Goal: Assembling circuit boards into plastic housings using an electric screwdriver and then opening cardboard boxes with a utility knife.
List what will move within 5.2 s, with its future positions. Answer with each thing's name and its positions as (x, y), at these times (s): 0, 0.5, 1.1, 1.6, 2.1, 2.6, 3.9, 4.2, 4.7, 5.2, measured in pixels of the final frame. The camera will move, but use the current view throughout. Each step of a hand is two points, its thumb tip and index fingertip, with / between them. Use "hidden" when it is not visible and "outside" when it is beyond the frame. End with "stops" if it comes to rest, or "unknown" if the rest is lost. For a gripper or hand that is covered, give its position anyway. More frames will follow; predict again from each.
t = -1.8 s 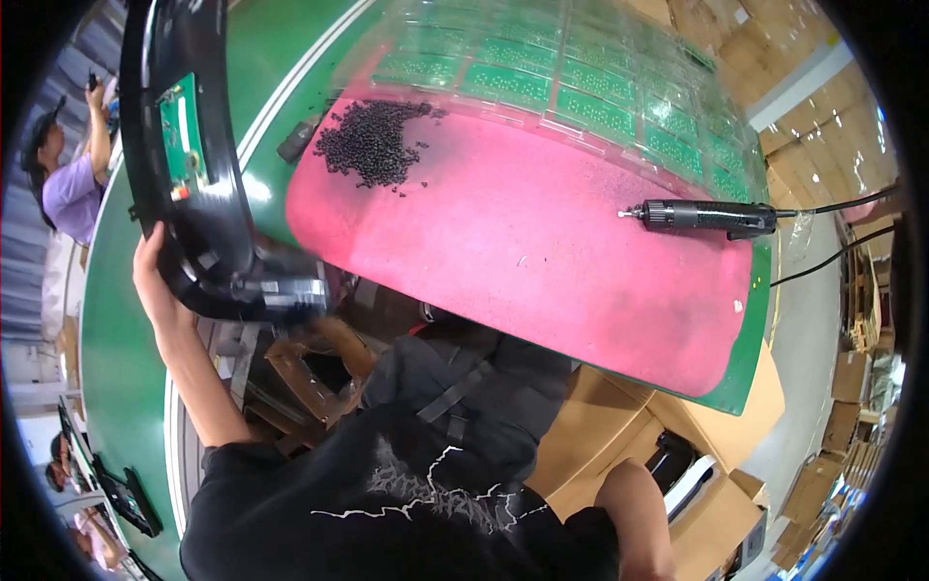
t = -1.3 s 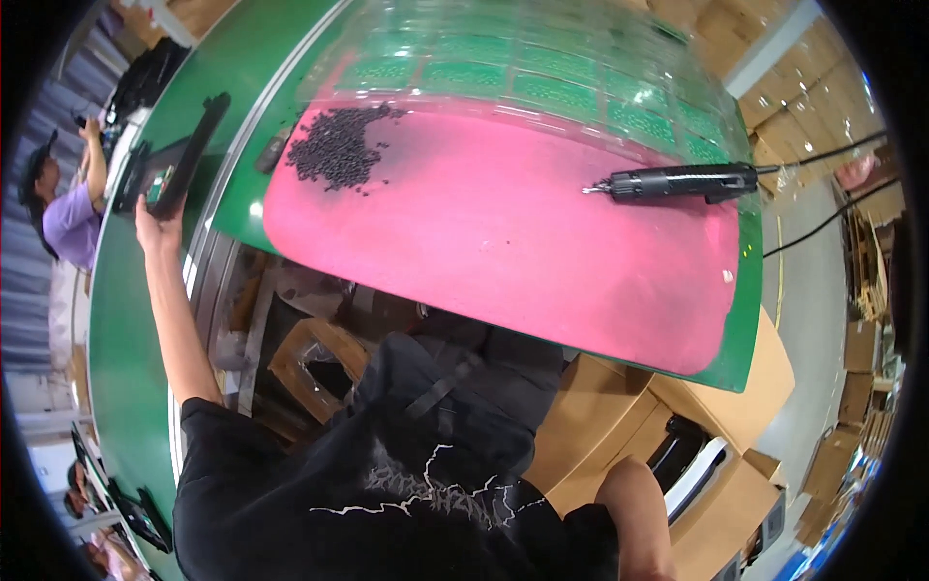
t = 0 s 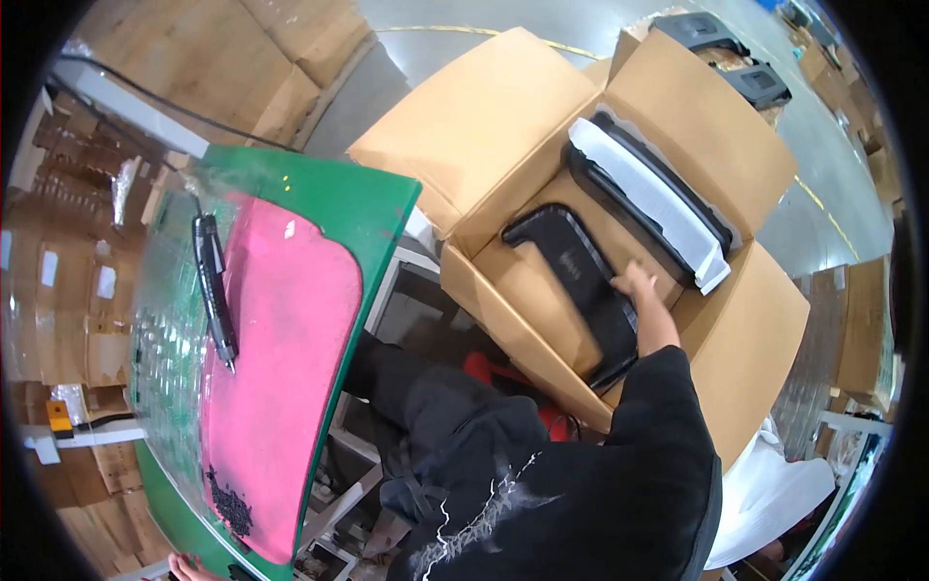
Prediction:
black plastic housing: (581, 283) (570, 284) (429, 268) (324, 378) (329, 382) (309, 400) stops
green circuit board: hidden hidden hidden (124, 387) (123, 359) (186, 452) (288, 425) (296, 421) (310, 401) (313, 382)
black electric screwdriver: (213, 290) (213, 290) (213, 290) (213, 290) (213, 290) (213, 290) (213, 290) (213, 290) (213, 290) (236, 287)
left hand: (175, 559)/(173, 552) (176, 521)/(179, 518) (197, 451)/(197, 432) (246, 453)/(225, 436) (246, 443)/(236, 434) (215, 472)/(170, 462) (274, 477)/(241, 455) (274, 478)/(241, 456) (277, 475)/(244, 453) (241, 483)/(231, 476)
right hand: (613, 285)/(632, 258) (599, 279)/(604, 276) (426, 210)/(415, 196) (154, 369)/(141, 365) (133, 346)/(125, 345) (176, 434)/(169, 435) (281, 430)/(246, 414) (280, 429)/(245, 415) (285, 425)/(240, 405) (195, 261)/(193, 242)

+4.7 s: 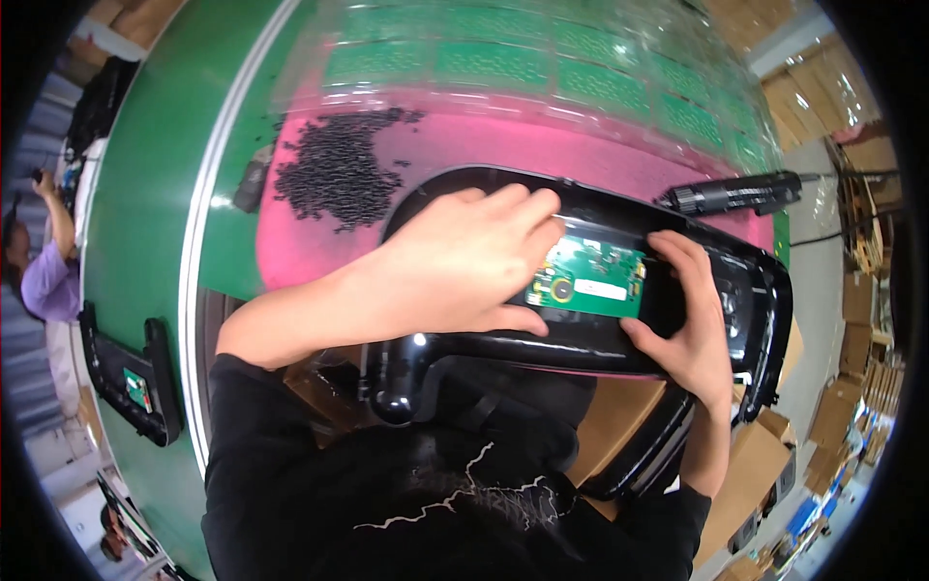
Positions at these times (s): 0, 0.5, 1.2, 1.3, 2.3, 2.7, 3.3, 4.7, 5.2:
black electric screwdriver: (730, 195) (743, 199) (758, 203) (736, 200) (747, 249) (761, 244) (765, 234) (685, 150) (641, 117)
left hand: (529, 306)/(550, 226) (403, 173)/(414, 149) (457, 142)/(463, 124) (522, 198)/(528, 174) (577, 224)/(588, 196) (589, 198)/(592, 182) (582, 249)/(581, 233) (557, 187)/(554, 172) (530, 146)/(514, 139)
right hand: (640, 325)/(666, 243) (793, 173)/(795, 160) (864, 208)/(826, 149) (858, 212)/(816, 141) (886, 324)/(834, 204) (863, 283)/(815, 200) (809, 218)/(775, 189) (827, 188)/(750, 109) (682, 82)/(628, 84)

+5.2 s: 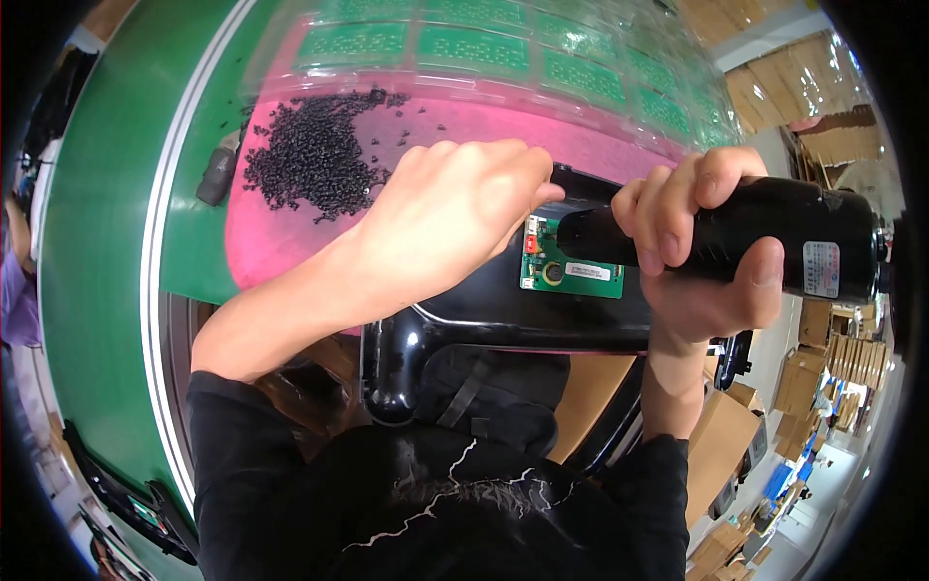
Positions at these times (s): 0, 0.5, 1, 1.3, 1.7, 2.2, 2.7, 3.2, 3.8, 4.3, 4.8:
black plastic housing: (566, 266) (566, 266) (566, 266) (566, 266) (566, 266) (566, 266) (566, 266) (566, 266) (580, 277) (619, 303) (109, 315)
green circuit board: (572, 260) (572, 260) (572, 260) (572, 260) (572, 260) (572, 260) (572, 260) (572, 260) (572, 260) (570, 285) hidden
black electric screwdriver: (718, 237) (717, 244) (746, 307) (746, 337) (723, 329) (708, 340) (753, 371) (778, 352) (790, 318) (770, 248) (770, 248)
left hand: (539, 194)/(518, 183) (519, 233)/(505, 216) (578, 281)/(584, 253) (587, 233)/(595, 225) (569, 232)/(566, 218) (539, 259)/(536, 237) (584, 297)/(594, 284) (632, 300)/(637, 211) (585, 207)/(601, 179) (617, 270)/(620, 256) (200, 516)/(130, 444)
right hand: (800, 263)/(711, 185) (834, 296)/(728, 186) (874, 387)/(843, 309) (833, 406)/(788, 312) (807, 407)/(743, 301) (747, 492)/(698, 317) (826, 500)/(841, 392) (835, 403)/(801, 328) (843, 363)/(793, 290) (828, 403)/(836, 387) (632, 425)/(643, 433)

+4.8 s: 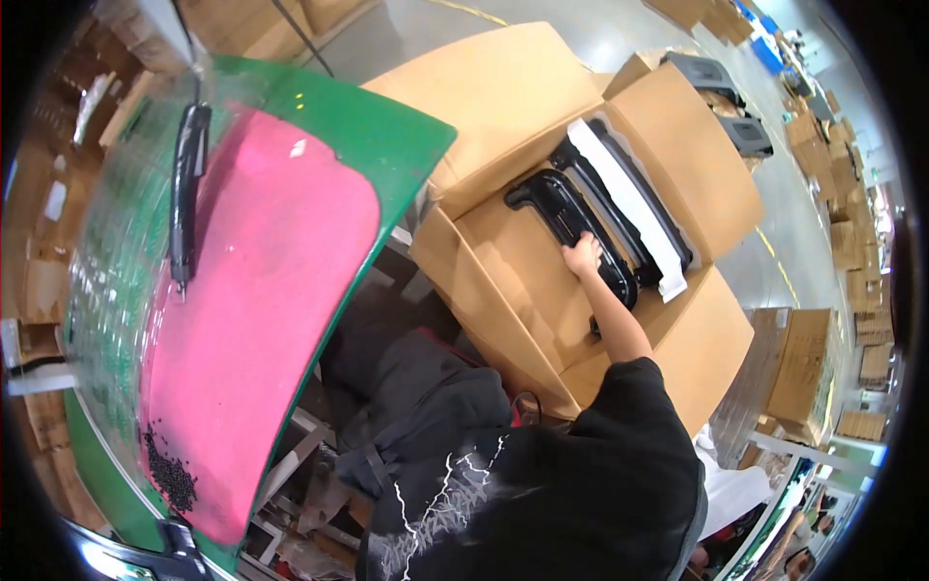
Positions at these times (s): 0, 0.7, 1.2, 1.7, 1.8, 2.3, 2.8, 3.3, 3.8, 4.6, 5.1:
black plastic housing: (138, 559) outside stops
black plastic housing: (578, 232) (550, 270) (571, 255) (407, 273) (374, 335) (311, 339) (310, 349) (273, 347) stops
green circuit board: hidden hidden hidden hidden hidden (91, 153) (130, 122) (67, 332) (122, 439) (205, 432) (214, 400)
left hand: outside outside (87, 487)/(75, 471) (121, 417)/(113, 376) (162, 429)/(133, 377) (181, 401)/(174, 399) (182, 402)/(173, 399) (138, 406)/(89, 395) (160, 446)/(116, 394) (230, 460)/(190, 419) (236, 435)/(194, 399)
right hand: (560, 246)/(581, 232) (542, 303)/(549, 297) (572, 289)/(590, 297) (532, 328)/(549, 324) (488, 334)/(500, 322) (115, 134)/(135, 116) (163, 99)/(142, 96) (103, 274)/(74, 290) (130, 367)/(97, 376) (270, 413)/(209, 357) (269, 364)/(215, 334)

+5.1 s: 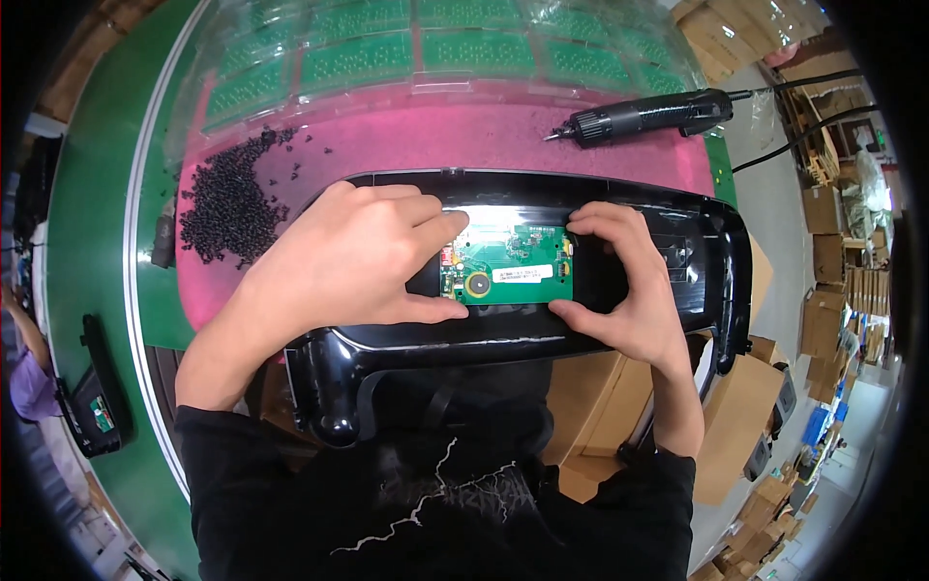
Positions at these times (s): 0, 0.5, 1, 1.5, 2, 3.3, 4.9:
green circuit board: (507, 264) (493, 261) (472, 252) (461, 258) stops
black electric screwdriver: (646, 116) (646, 116) (646, 116) (646, 116) (635, 87) (522, 432) (573, 375)
left hand: (441, 301)/(454, 217) (430, 298)/(443, 218) (420, 287)/(426, 215) (358, 161)/(365, 135) (303, 159)/(315, 132) (431, 289)/(439, 278) (409, 258)/(416, 255)
right hand: (569, 303)/(580, 228) (558, 297)/(563, 227) (538, 287)/(546, 223) (652, 202)/(678, 147) (685, 71)/(715, 70) outside/(652, 501) (628, 451)/(611, 345)

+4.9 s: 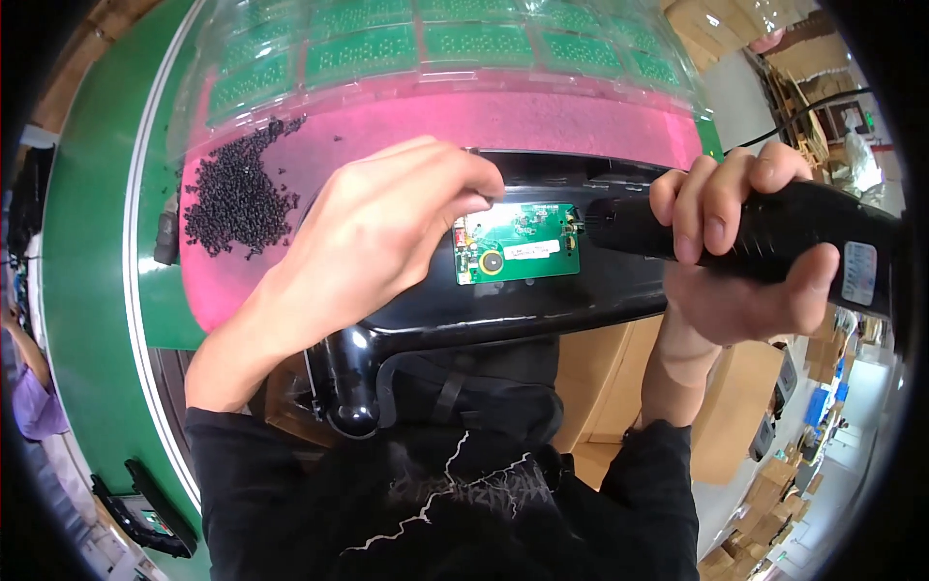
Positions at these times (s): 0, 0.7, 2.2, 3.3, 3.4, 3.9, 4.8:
black electric screwdriver: (740, 240) (716, 175) (679, 163) (760, 195) (742, 204) (710, 198) (652, 202)
left hand: (468, 200)/(480, 184) (459, 250)/(474, 238) (454, 183)/(456, 175) (475, 240)/(463, 217) (476, 248)/(468, 219) (467, 245)/(458, 219) (451, 237)/(451, 210)
right hand: (844, 274)/(766, 161) (799, 158)/(696, 111) (765, 164)/(606, 90) unknown

